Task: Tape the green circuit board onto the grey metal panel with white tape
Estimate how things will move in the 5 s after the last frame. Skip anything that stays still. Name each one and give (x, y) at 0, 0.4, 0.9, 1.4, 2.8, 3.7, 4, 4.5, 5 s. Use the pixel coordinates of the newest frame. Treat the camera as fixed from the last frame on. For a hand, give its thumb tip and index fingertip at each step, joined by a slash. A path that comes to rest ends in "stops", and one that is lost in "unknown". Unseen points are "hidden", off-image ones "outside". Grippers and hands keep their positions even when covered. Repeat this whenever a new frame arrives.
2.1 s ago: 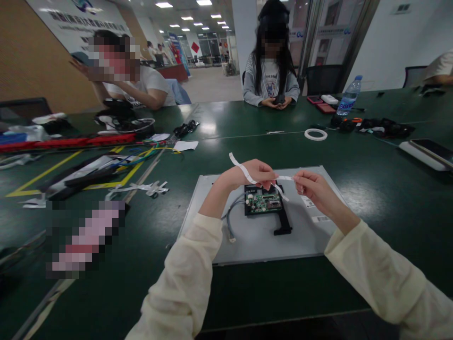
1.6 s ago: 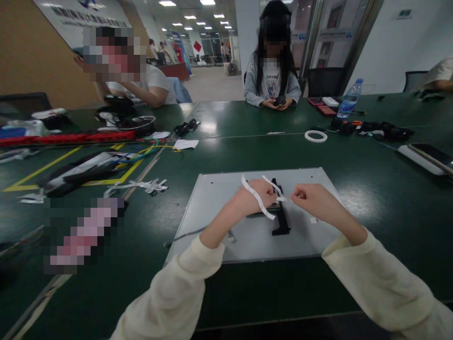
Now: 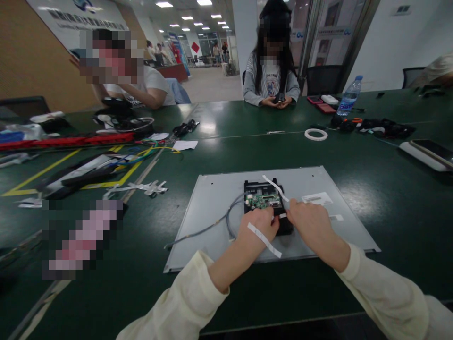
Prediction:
white tape strip: (265, 240) (265, 240) (258, 239) (253, 235) (244, 209) (232, 199) (232, 204) (233, 205) (234, 207)
left hand: (275, 217)/(270, 220) (274, 218)/(268, 221) (265, 218)/(261, 223) (264, 217)/(262, 221) (246, 199)/(243, 207) (225, 208)/(228, 205) (228, 199)/(230, 198) (228, 207)/(232, 203) (232, 209)/(233, 199)
right hand: (292, 208)/(296, 213) (297, 209)/(298, 213) (304, 209)/(304, 211) (271, 222)/(272, 220) (269, 225)/(265, 224) (237, 218)/(234, 217) (233, 224)/(233, 222) (233, 225)/(233, 225) (231, 238)/(234, 237)

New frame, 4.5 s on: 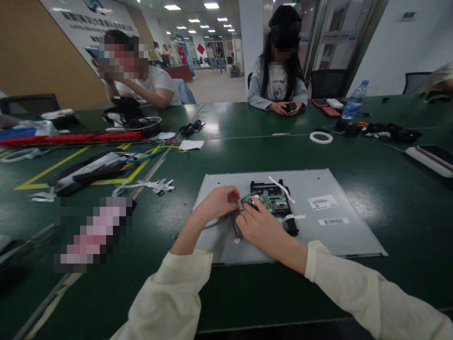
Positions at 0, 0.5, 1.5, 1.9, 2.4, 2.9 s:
grey metal panel: (275, 212) (275, 212) (275, 212) (277, 213) (304, 202) (330, 200)
left hand: (236, 206)/(240, 202) (239, 207)/(240, 198) (234, 197)/(235, 196) (228, 189)/(231, 190) (226, 184)/(228, 184) (229, 186)/(230, 187)
right hand: (241, 223)/(241, 223) (240, 236)/(242, 234) (229, 268)/(226, 260) (233, 264)/(220, 242) (247, 220)/(244, 201) (265, 198)/(267, 183)

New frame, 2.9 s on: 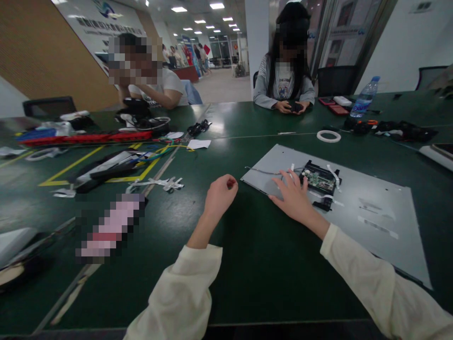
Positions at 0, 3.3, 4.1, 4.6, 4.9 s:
grey metal panel: (338, 198) (400, 189) stops
green circuit board in black bracket: (319, 182) hidden hidden (334, 165) (284, 205)
left hand: (236, 184)/(237, 185) (243, 189)/(244, 190) (244, 190)/(245, 191) (242, 181)/(242, 180) (250, 180)/(250, 174)

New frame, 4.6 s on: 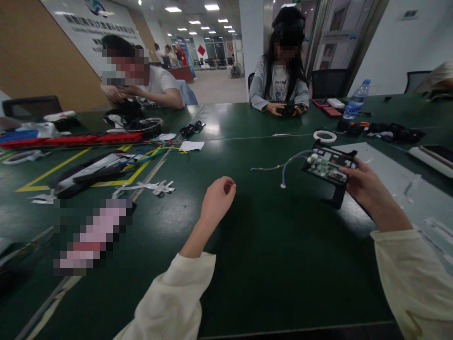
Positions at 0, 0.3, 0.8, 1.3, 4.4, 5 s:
green circuit board in black bracket: (328, 168) (278, 209) (270, 216) stops
white tape strip: (390, 201) (390, 201) (390, 201) hidden (224, 213) (219, 218)
white tape strip: (367, 161) (367, 161) (367, 161) (367, 161) (362, 142) (222, 210)
left hand: (235, 186)/(236, 184) (244, 184)/(244, 177) (252, 200)/(256, 193) (253, 200)/(256, 193) (253, 200)/(254, 195) (249, 208)/(253, 202)
right hand: (340, 171)/(344, 156) (292, 203)/(286, 179) (332, 177)/(332, 169) unknown

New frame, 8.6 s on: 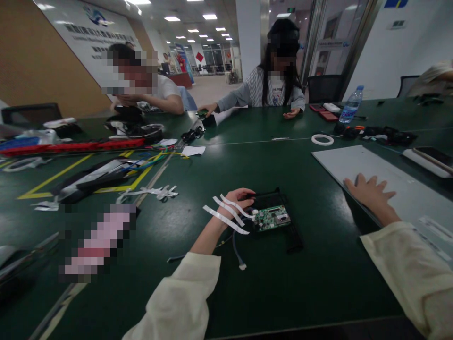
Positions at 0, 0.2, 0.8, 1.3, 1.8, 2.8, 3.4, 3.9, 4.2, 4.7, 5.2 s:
grey metal panel: (389, 194) (384, 193) (330, 203) (297, 217) (280, 221) stops
green circuit board in black bracket: (272, 217) (270, 217) (265, 206) (262, 207) (264, 208) (277, 210) (273, 213) (277, 211) stops
white tape strip: (229, 210) (228, 209) (217, 204) (215, 204) (218, 204) (232, 220) (230, 221) (234, 219) (234, 219) (238, 218) (240, 213)
white tape strip: (237, 207) (236, 205) (222, 197) (219, 196) (223, 197) (241, 227) (240, 227) (244, 223) (244, 223) (249, 218) (250, 208)
white tape strip: (226, 220) (225, 218) (216, 215) (214, 215) (216, 214) (226, 230) (225, 233) (230, 233) (230, 232) (235, 234) (238, 228)
left hand: (255, 202)/(256, 194) (254, 201)/(254, 192) (247, 191)/(247, 182) (246, 190)/(246, 181) (248, 191)/(248, 183) (262, 232)/(261, 189) (258, 232)/(257, 188) (262, 228)/(260, 188) (262, 228)/(259, 189) (267, 202)/(257, 179) (258, 191)/(252, 175)
right hand: (347, 180)/(359, 179) (342, 181)/(353, 179) (300, 209)/(301, 191) (280, 249)/(270, 216) (298, 209)/(290, 195) (299, 210)/(295, 198) (303, 203)/(301, 190) (301, 205)/(298, 192) (298, 206)/(296, 190) (298, 204)/(290, 194) (267, 217)/(265, 210)

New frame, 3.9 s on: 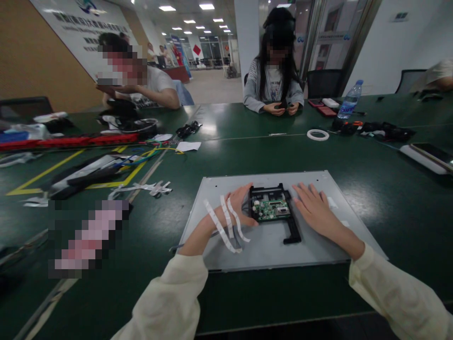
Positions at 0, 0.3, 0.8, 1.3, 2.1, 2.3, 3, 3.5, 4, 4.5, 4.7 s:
white tape strip: (227, 215) (228, 215) (231, 214) (233, 209) (225, 208) (221, 210) (246, 197) (254, 204) (256, 203) stops
white tape strip: (237, 219) (238, 219) (242, 215) (243, 204) (237, 202) (229, 203) (257, 195) (262, 203) stops
white tape strip: (221, 230) (221, 229) (226, 230) (231, 222) (220, 223) (217, 229) (275, 187) (282, 190) stops
left hand: (256, 224)/(254, 184) (256, 224)/(253, 185) (260, 199)/(251, 175) (252, 188)/(246, 171) (240, 180)/(230, 166) (230, 183)/(221, 169) (268, 177)/(272, 169) (271, 184)/(275, 176) (269, 185)/(274, 176) stops
right hand: (296, 202)/(293, 188) (292, 203)/(291, 187) (291, 200)/(283, 190) (259, 213)/(258, 206) (240, 233)/(238, 237) (236, 243)/(237, 249) (285, 193)/(285, 197) (287, 193)/(290, 201) (291, 197)/(290, 191) (292, 200)/(293, 196) (294, 201)/(295, 197)

